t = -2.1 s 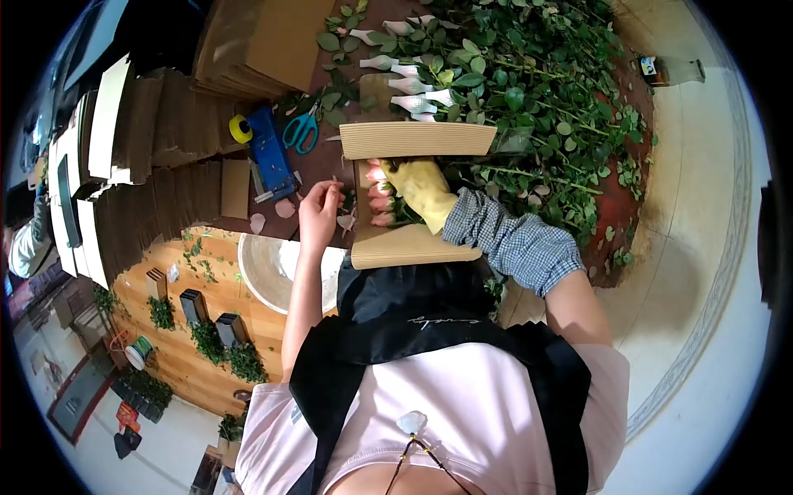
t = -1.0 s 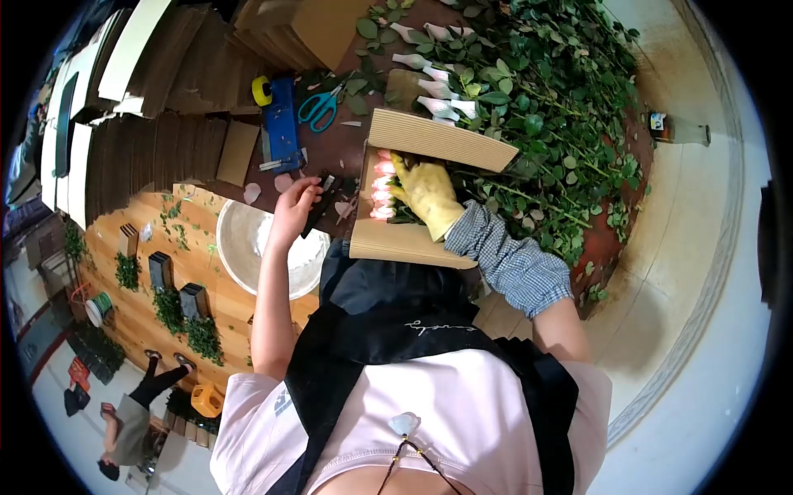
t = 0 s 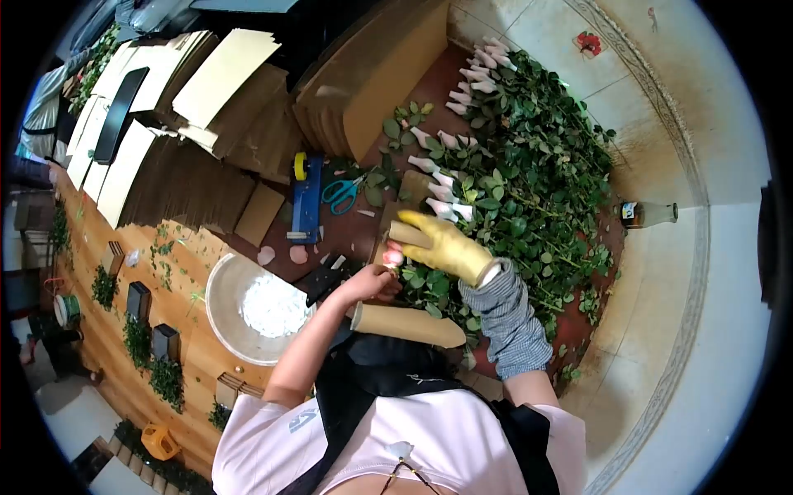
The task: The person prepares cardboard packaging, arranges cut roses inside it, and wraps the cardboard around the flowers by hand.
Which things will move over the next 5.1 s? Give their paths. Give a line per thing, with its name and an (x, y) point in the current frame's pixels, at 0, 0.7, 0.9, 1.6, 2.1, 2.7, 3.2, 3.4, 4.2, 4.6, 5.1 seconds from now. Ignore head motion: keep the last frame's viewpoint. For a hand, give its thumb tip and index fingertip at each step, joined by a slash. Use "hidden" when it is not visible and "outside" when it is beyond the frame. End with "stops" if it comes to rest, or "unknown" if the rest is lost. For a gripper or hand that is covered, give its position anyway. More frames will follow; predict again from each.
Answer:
curled corrugated cardboard wrapper: (415, 278) (404, 325) stops
large corrugated cardboard sheet: (390, 74) (492, 79) (497, 181) (438, 232) (437, 229) (439, 227) (438, 224) (438, 227) (433, 228) (433, 217) (436, 227)
small cardboard spacer: hidden hidden hidden hidden hidden (246, 214) (239, 216) (253, 256) (400, 280) (399, 274) (390, 272)
left hand: (393, 274)/(398, 281) (394, 274)/(397, 279) (390, 261)/(393, 279) (385, 262)/(378, 264) (379, 289)/(368, 288) (273, 230)/(254, 217) (249, 234)/(241, 230) (261, 269)/(268, 257) (394, 271)/(380, 271) (403, 276)/(405, 276) (398, 275)/(396, 270)
right hand: (409, 242)/(410, 209) (522, 89)/(529, 75) (415, 283)/(421, 281) (415, 293)/(412, 258) (409, 293)/(403, 251) (408, 295)/(405, 252) (407, 295)/(407, 253) (409, 293)/(406, 253) (413, 286)/(411, 256) (414, 276)/(410, 261) (427, 258)/(426, 241)

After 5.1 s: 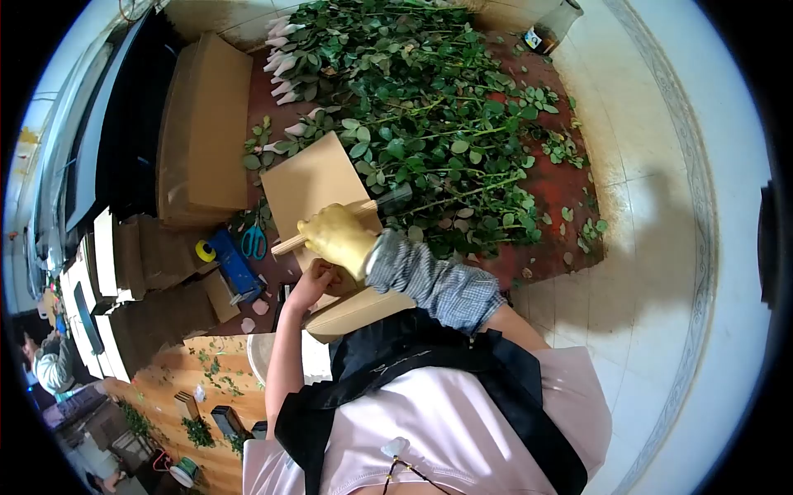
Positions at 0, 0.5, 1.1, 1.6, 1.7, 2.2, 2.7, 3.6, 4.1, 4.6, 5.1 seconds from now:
long-stemmed pink rose: hidden (415, 131) (409, 129) (397, 114) (400, 203) (411, 258) (411, 260) (405, 267) stops
long-stemmed pink rose: hidden hidden hidden hidden (410, 101) (410, 101) (402, 108) (403, 253) stops
long-stemmed pink rose: hidden hidden hidden hidden hidden hidden hidden (390, 103) (397, 94) (416, 175) (396, 251)
left hand: (331, 270)/(331, 265) (332, 270)/(331, 269) (333, 274)/(330, 271) (332, 267)/(331, 269) (323, 261)/(334, 269) (344, 297)/(344, 283) (342, 287)/(343, 281) (337, 288)/(334, 271) stops
right hand: (319, 246)/(311, 232) (377, 152)/(386, 147) (421, 139)/(423, 131) (467, 113)/(458, 101) (462, 180)/(455, 177) (436, 189)/(431, 165) (420, 115)/(412, 104) (399, 166)/(391, 147) (416, 96)/(416, 86) (479, 169)/(462, 151) (431, 253)/(422, 238)

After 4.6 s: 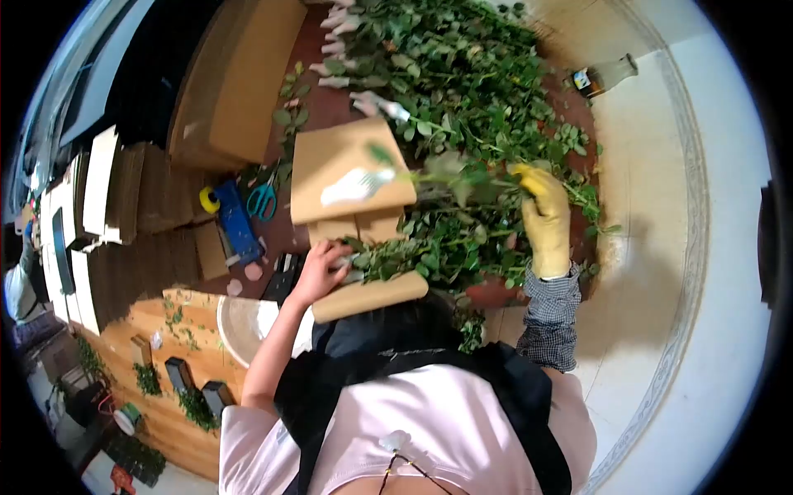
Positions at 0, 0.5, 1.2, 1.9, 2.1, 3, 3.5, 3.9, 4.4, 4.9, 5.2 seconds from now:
long-stemmed pink rose: (465, 182) (414, 247) (411, 239) stops
long-stemmed pink rose: hidden (442, 153) (445, 150) (406, 227) (415, 237) (406, 223) stops
long-stemmed pink rose: hidden hidden hidden hidden hidden (436, 74) (502, 112) (421, 244) (408, 233) (403, 221) (403, 221)
long-stemmed pink rose: hidden hidden hidden hidden hidden hidden (482, 144) (466, 197) (466, 197) (466, 197) (480, 159)
left hand: (345, 269)/(347, 252) (346, 267)/(346, 253) (343, 264)/(336, 232) (344, 266)/(336, 242) stops
right hand: (527, 195)/(520, 174) (447, 257)/(441, 240) (462, 177)/(466, 164) (447, 233)/(438, 222) (444, 238)/(434, 227) (425, 74)/(425, 60) (547, 152)/(549, 130) (485, 242)/(480, 228) (445, 247)/(442, 233) (484, 173)/(487, 145) (493, 137)/(497, 128)

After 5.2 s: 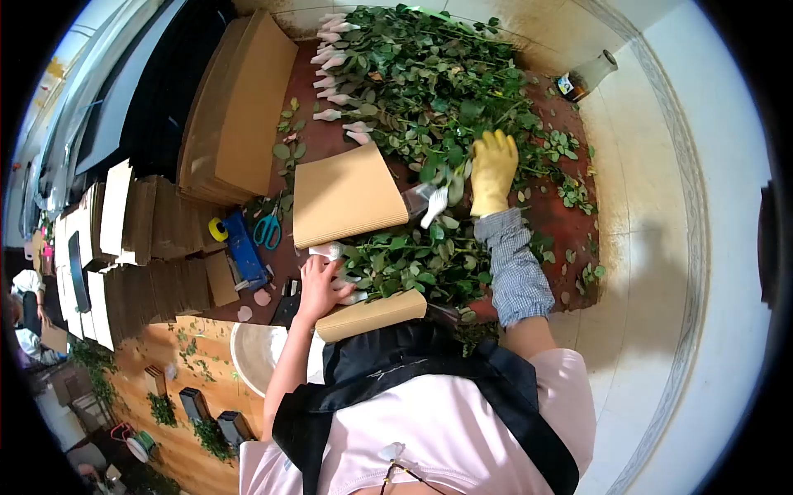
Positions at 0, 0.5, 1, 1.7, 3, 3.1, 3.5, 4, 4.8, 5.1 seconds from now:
long-stemmed pink rose: (419, 280) (419, 280) (419, 280) (407, 283) (399, 283) stops
long-stemmed pink rose: (411, 257) (411, 257) (411, 257) (411, 257) (390, 254) stops
white mesh bud sleeves: hidden hidden (341, 273) (341, 287) (325, 268) (318, 273) (321, 261) (302, 287) (281, 348) hidden
left hand: (351, 287)/(340, 261) (350, 286)/(340, 260) (348, 286)/(338, 263) (337, 295)/(330, 304) (328, 265)/(326, 269) (309, 270)/(312, 273) (322, 259)/(318, 254) (297, 270)/(296, 267) (278, 319)/(280, 320) (323, 281)/(323, 280)
right hand: (477, 152)/(481, 142) (438, 198)/(439, 168) (431, 257)/(434, 235) (369, 295)/(369, 286) (367, 265)/(372, 261) (370, 263)/(374, 262) (367, 255)/(369, 253) (359, 252)/(366, 248) (352, 277)/(344, 264) (350, 286)/(356, 279)

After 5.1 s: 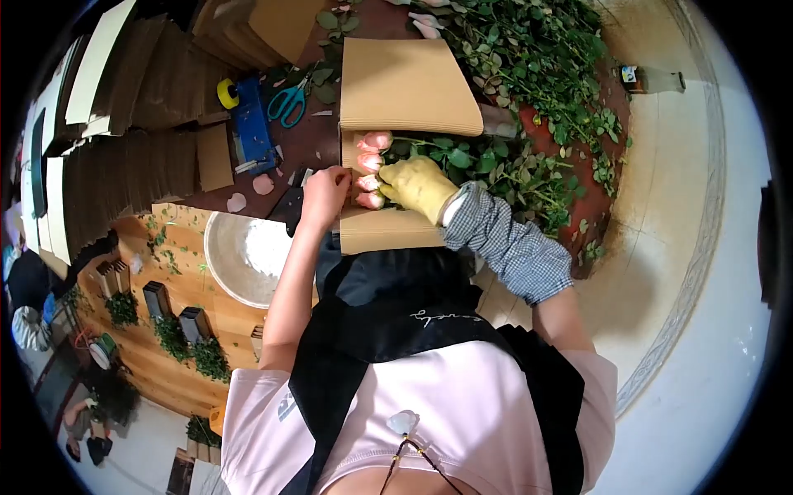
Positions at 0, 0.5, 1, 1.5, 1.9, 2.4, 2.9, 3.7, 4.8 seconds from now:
large corrugated cardboard sheet: (406, 97) (406, 97) (406, 97) (406, 97) (406, 97) (406, 97) (466, 61) (410, 215) (394, 225)
small cardboard spacer: hidden hidden hidden hidden hidden hidden (214, 158) (215, 145) (373, 177)
left hand: (348, 176)/(346, 175) (351, 188)/(350, 183) (373, 200)/(370, 185) (354, 163)/(344, 146) (371, 164)/(361, 146) (370, 163)/(359, 148) (370, 159)/(356, 144) (231, 162)/(204, 155) (367, 161)/(351, 164)
right hand: (383, 189)/(389, 182) (383, 202)/(391, 188) (389, 193)/(394, 182) (390, 172)/(394, 158) (395, 160)/(389, 142) (398, 162)/(388, 138) (539, 112)/(516, 80) (396, 194)/(379, 150) (387, 193)/(380, 145)

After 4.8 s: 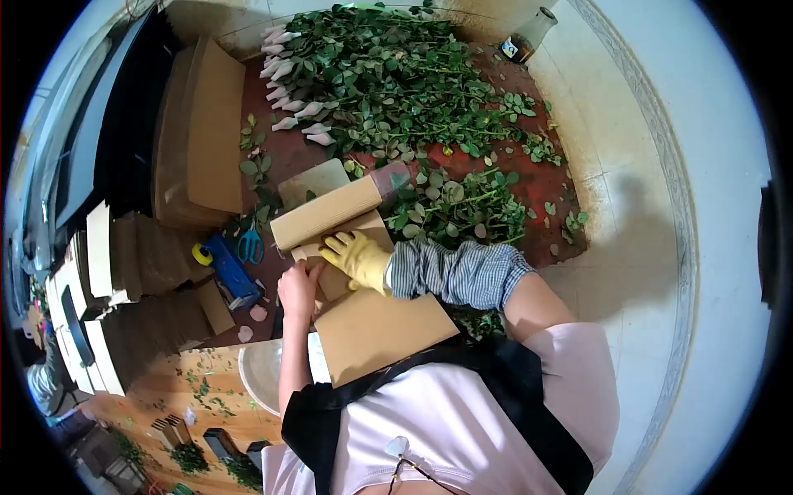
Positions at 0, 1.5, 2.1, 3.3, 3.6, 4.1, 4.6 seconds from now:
large corrugated cardboard sheet: (369, 303) (355, 270) stops
small cardboard spacer: (327, 275) (319, 251) stops
long-stemmed pink rose: (396, 134) (392, 97) (406, 249) (405, 263) stops
long-stemmed pink rose: hidden (390, 141) (390, 141) (397, 249) stops
long-stemmed pink rose: hidden hidden (368, 124) (368, 124) (368, 124) (365, 114) (358, 101)
left hand: (317, 265)/(308, 272) (353, 281)/(338, 270) (314, 246)/(328, 261) (343, 287)/(343, 280) (340, 282)/(336, 262) (340, 285)/(339, 268) (340, 285)/(340, 267)
right hand: (347, 282)/(323, 248) (446, 109)/(436, 99) (437, 241)/(431, 241) (425, 246)/(416, 243) (424, 248)/(413, 241) (389, 120)/(384, 108) (386, 103)/(374, 93)

